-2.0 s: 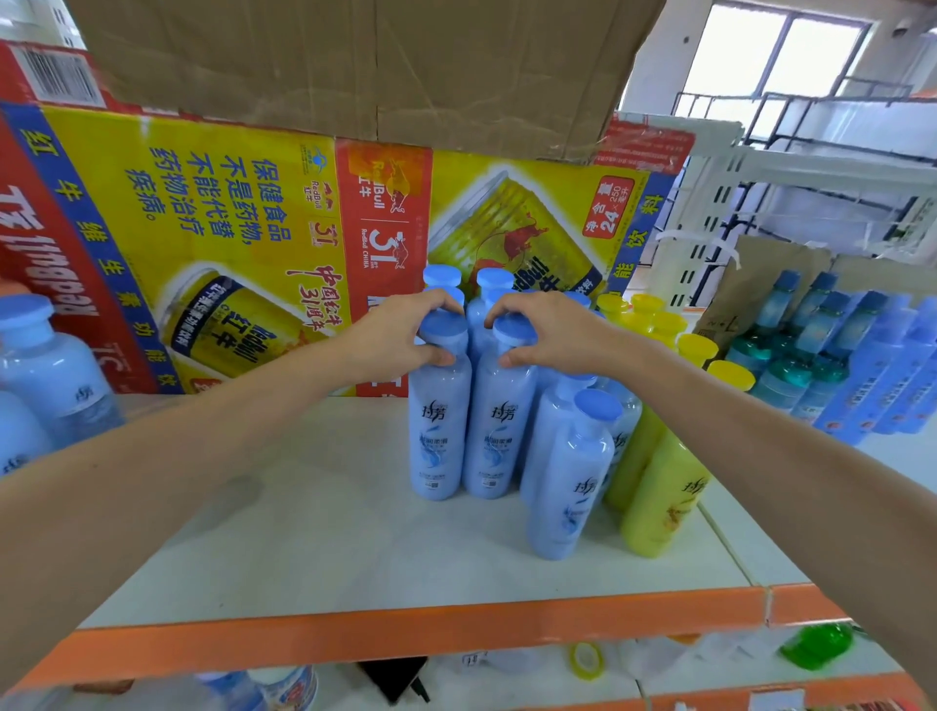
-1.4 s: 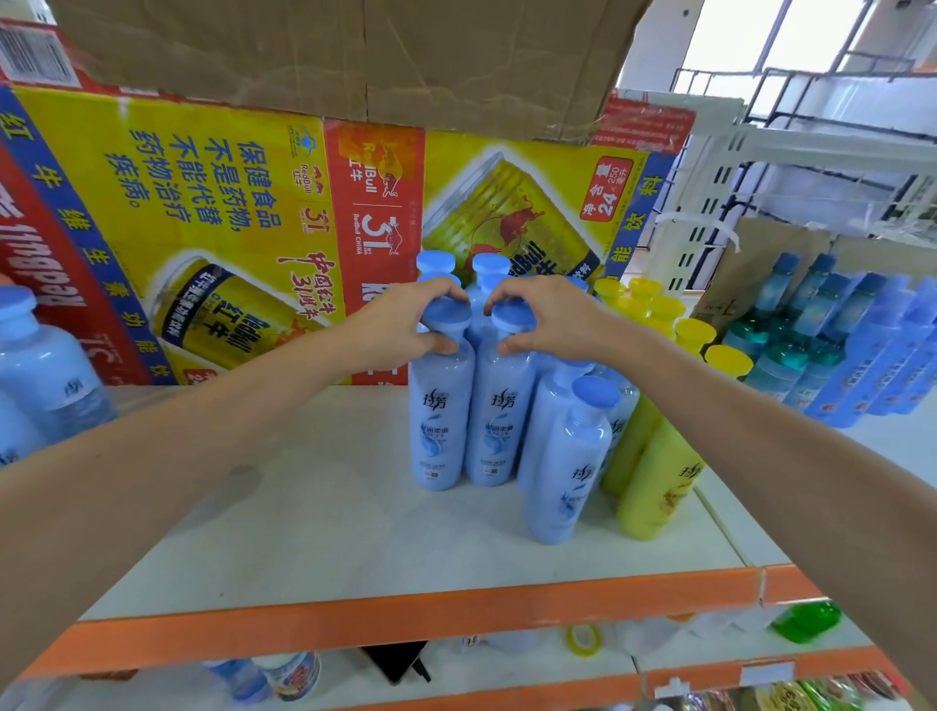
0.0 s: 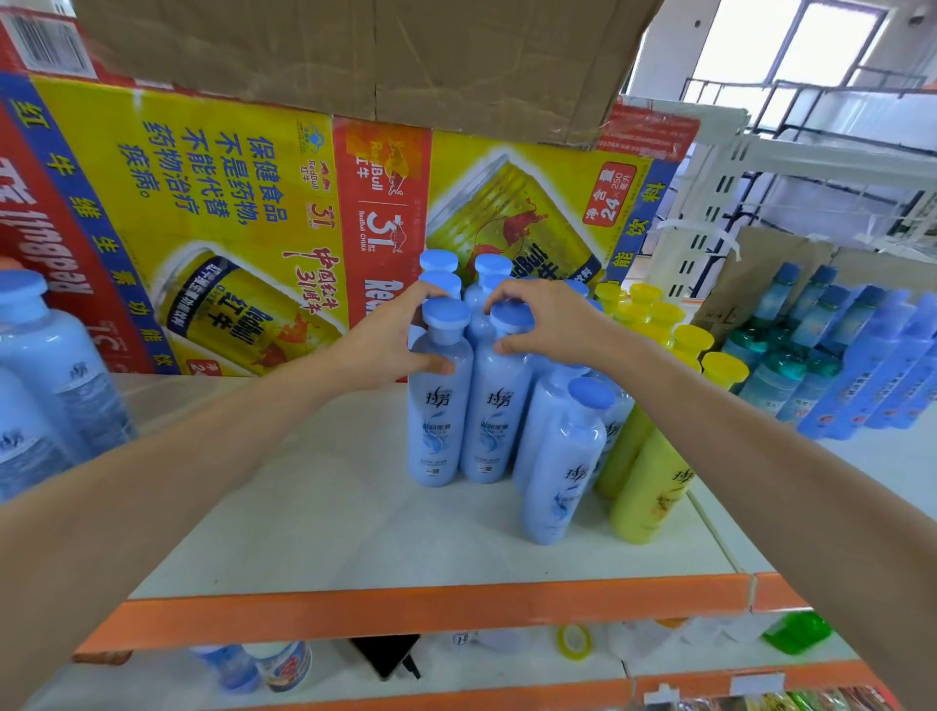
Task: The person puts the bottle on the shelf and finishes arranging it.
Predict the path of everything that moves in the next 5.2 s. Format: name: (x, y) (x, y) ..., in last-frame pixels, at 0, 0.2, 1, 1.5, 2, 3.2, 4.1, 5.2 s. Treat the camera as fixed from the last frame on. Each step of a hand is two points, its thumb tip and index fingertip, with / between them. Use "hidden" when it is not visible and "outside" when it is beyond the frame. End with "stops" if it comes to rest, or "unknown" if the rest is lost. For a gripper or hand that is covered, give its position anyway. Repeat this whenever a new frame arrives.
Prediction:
light blue shampoo bottle: (496, 396) (496, 395) (501, 399) (500, 327) stops
light blue shampoo bottle: (23, 444) (23, 444) (23, 444) (23, 444) outside (9, 453) (395, 455) (414, 461)
light blue shampoo bottle: (64, 369) (64, 369) (64, 369) (64, 369) (64, 369) (208, 426) (474, 460) (486, 463)
left hand: (459, 365)/(451, 295) (460, 363)/(452, 294) (463, 362)/(445, 275) (208, 309)/(214, 269) outside (48, 366)/(100, 328) (427, 379)/(453, 350) (443, 392)/(452, 346)
right hand: (489, 347)/(484, 312) (489, 348)/(484, 311) (496, 335)/(488, 287) (334, 319)/(321, 265) (102, 320)/(95, 267) (208, 348)/(186, 313) (497, 390)/(456, 352) (483, 398)/(459, 362)

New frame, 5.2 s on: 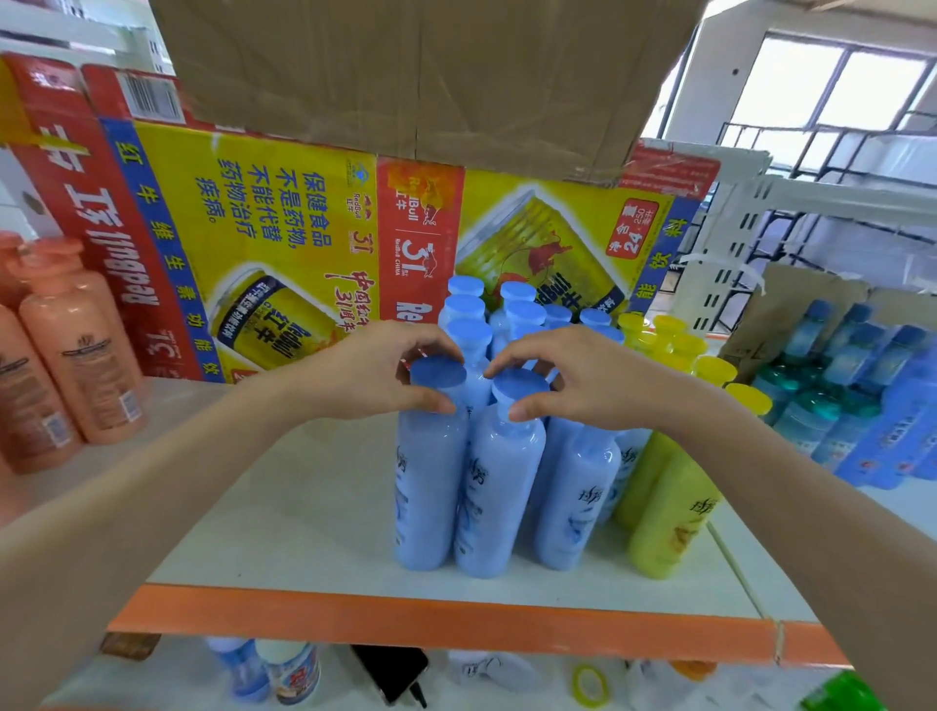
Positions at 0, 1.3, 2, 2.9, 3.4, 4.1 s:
light blue shampoo bottle: (430, 469) (459, 464) (461, 464) (458, 454) stops
light blue shampoo bottle: (499, 476) (528, 455) stops
left hand: (461, 405)/(471, 362) (482, 390)/(480, 345) (477, 463)/(481, 370) (460, 477)/(441, 404) (461, 496)/(440, 431) (462, 517)/(441, 454)
right hand: (498, 411)/(478, 378) (525, 386)/(505, 349) (519, 408)/(508, 360) (525, 399)/(521, 358) stops

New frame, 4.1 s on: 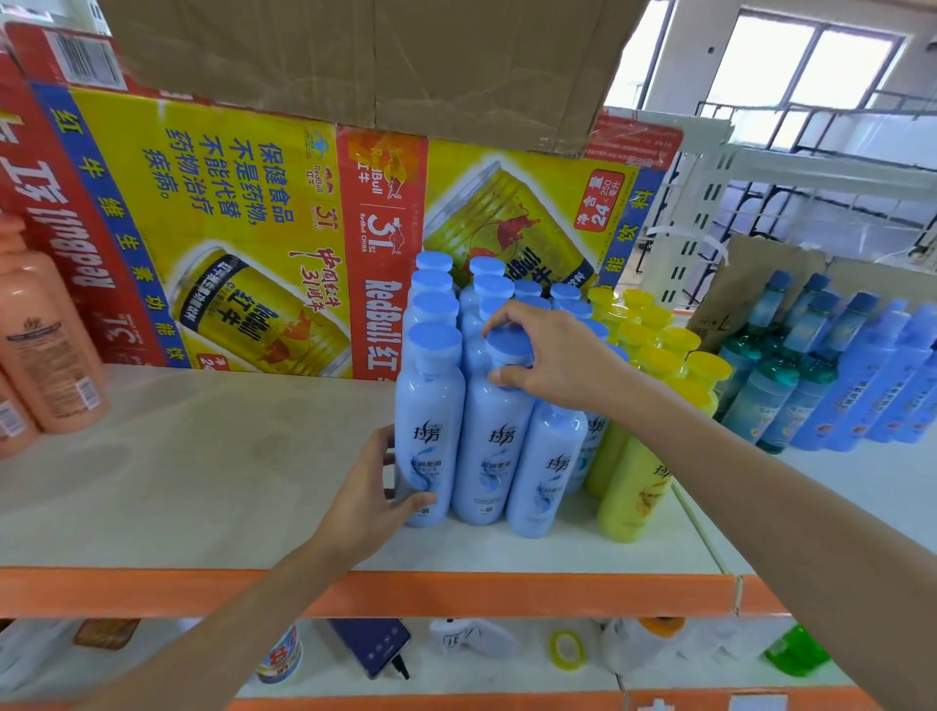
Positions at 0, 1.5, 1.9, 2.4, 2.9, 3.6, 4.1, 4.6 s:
left hand: (434, 491)/(411, 429) (435, 498)/(412, 433) (435, 498)/(410, 432) (434, 493)/(414, 432) (366, 428)/(359, 370) outside outside outside
right hand: (485, 373)/(484, 332) (484, 367)/(491, 328) (478, 373)/(486, 331) (482, 369)/(487, 331) (458, 343)/(460, 284) (129, 296)/(128, 227) outside outside

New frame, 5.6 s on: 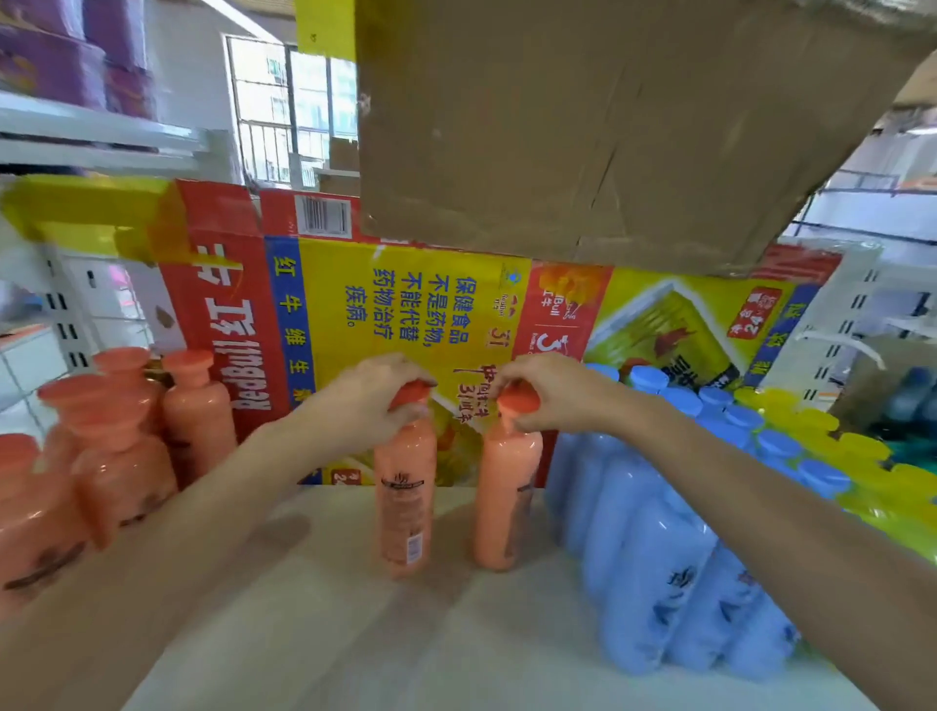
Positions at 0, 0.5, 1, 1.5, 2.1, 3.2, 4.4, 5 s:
orange shampoo bottle: (406, 481) (470, 462) (476, 461) (477, 460) (482, 456) (478, 457) (493, 439) (493, 443)
orange shampoo bottle: (507, 481) (541, 458) (537, 456) (537, 454) (535, 447) (531, 454) (544, 438) (544, 438)
left hand: (433, 405)/(442, 374) (506, 392)/(506, 365) (507, 398)/(521, 374) (516, 394)/(496, 360) (503, 397)/(518, 353) (511, 393)/(508, 361) (513, 382)/(522, 357) (483, 452)/(522, 375)
right hand: (506, 426)/(487, 399) (544, 407)/(527, 382) (553, 405)/(525, 389) (525, 393)/(522, 370) (530, 391)/(512, 352) (532, 400)/(514, 369) (549, 384)/(531, 360) (555, 387)/(529, 359)

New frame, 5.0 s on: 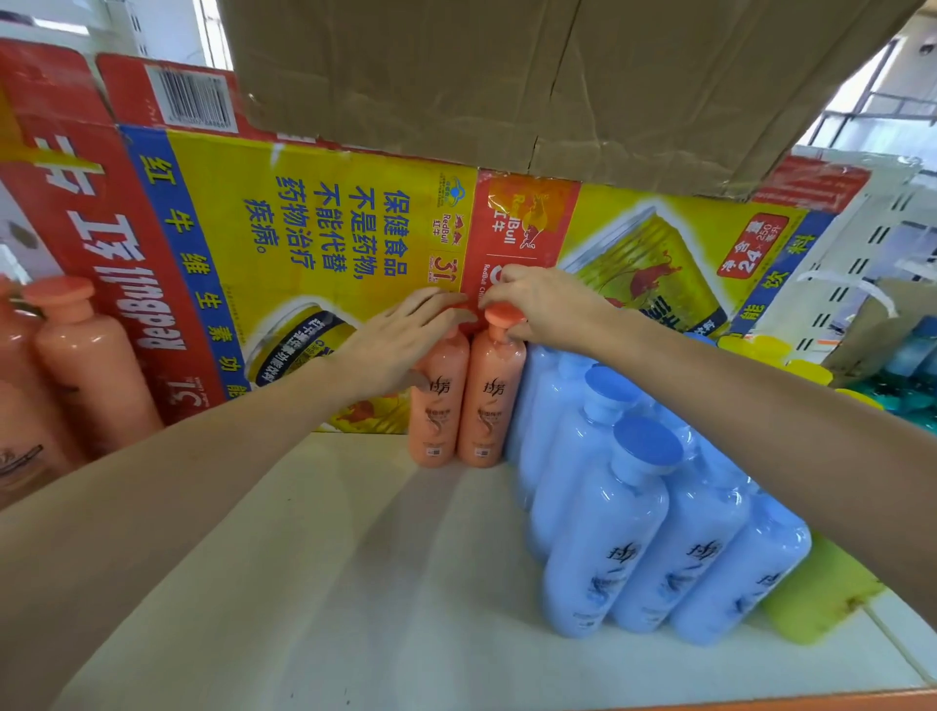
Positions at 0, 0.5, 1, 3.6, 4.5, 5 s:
orange shampoo bottle: (438, 391) (438, 391) (436, 386) (440, 372) stops
orange shampoo bottle: (490, 388) (491, 387) (491, 386) (490, 339) stops
orange shampoo bottle: (22, 440) (22, 440) (22, 440) outside (387, 430) (401, 435)
orange shampoo bottle: (94, 374) (94, 374) (94, 374) (214, 412) (484, 434) (483, 437)
left hand: (423, 402)/(468, 316) (424, 401)/(466, 314) (445, 353)/(458, 293) (60, 360)/(82, 301) (420, 364)/(432, 315) (453, 353)/(415, 333)
right hand: (505, 330)/(478, 297) (506, 326)/(477, 294) (496, 331)/(478, 295) (183, 337)/(151, 309) (481, 372)/(455, 341) (455, 364)/(483, 340)

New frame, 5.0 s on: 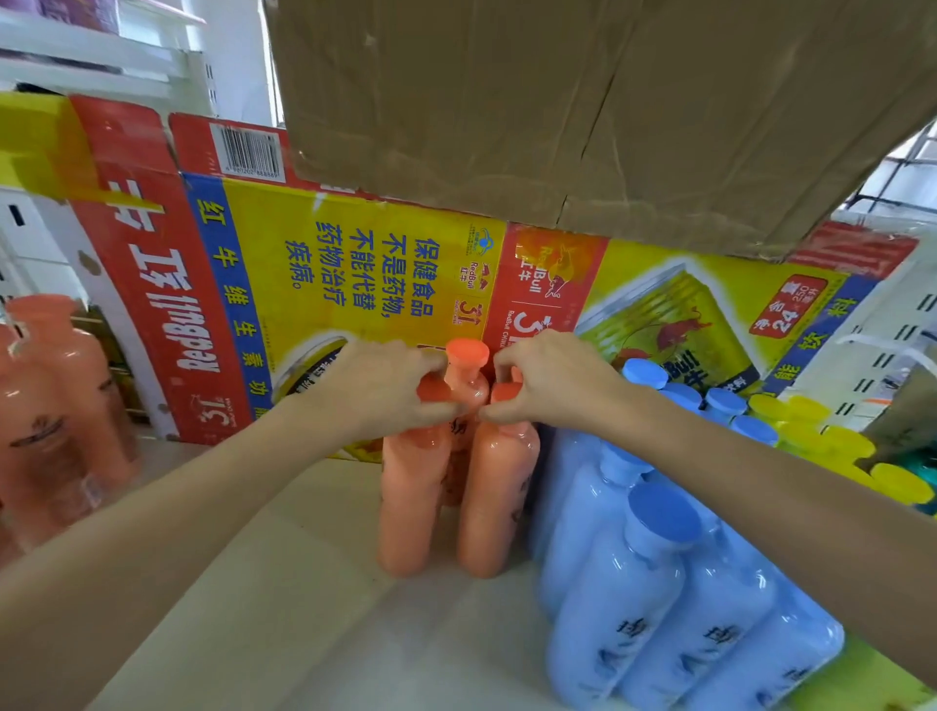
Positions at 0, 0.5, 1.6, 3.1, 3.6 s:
orange shampoo bottle: (413, 481) (408, 479) (432, 484) (453, 470) (455, 473)
orange shampoo bottle: (496, 484) (500, 484) (508, 490) (514, 475) (515, 478)
left hand: (471, 398)/(436, 374) (437, 413)/(437, 388) (457, 417)/(476, 375) (468, 413)/(495, 375) (475, 413)/(500, 372)
right hand: (472, 410)/(502, 386) (510, 437)/(476, 389) (528, 424)/(502, 388) stops

